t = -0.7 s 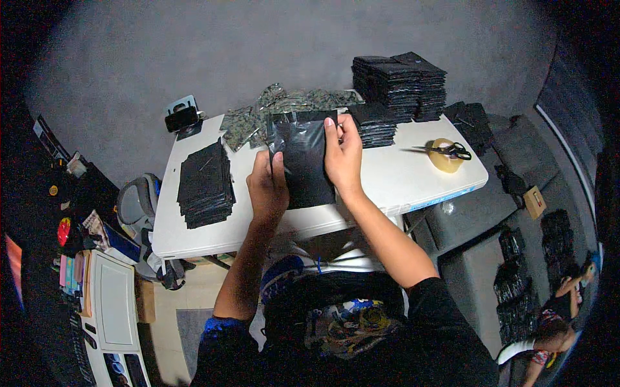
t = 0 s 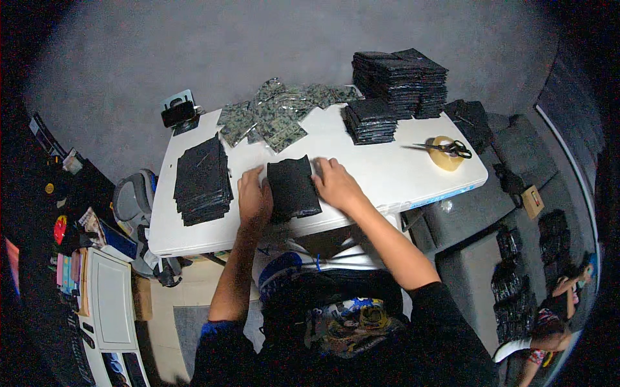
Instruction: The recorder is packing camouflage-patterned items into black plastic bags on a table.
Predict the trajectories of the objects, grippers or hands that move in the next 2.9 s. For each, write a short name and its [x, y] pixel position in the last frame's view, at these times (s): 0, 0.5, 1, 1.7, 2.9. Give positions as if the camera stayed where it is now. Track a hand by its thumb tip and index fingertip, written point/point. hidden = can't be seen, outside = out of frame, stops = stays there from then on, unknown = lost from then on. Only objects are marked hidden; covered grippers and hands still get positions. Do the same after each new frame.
left hand: [268, 176]/[264, 167] [304, 200]/[292, 176] [303, 200]/[291, 174] [295, 227]/[286, 203] [289, 194]/[276, 173]
right hand: [315, 174]/[321, 159] [296, 199]/[297, 174] [299, 200]/[300, 174] [303, 223]/[304, 195] [294, 197]/[301, 168]

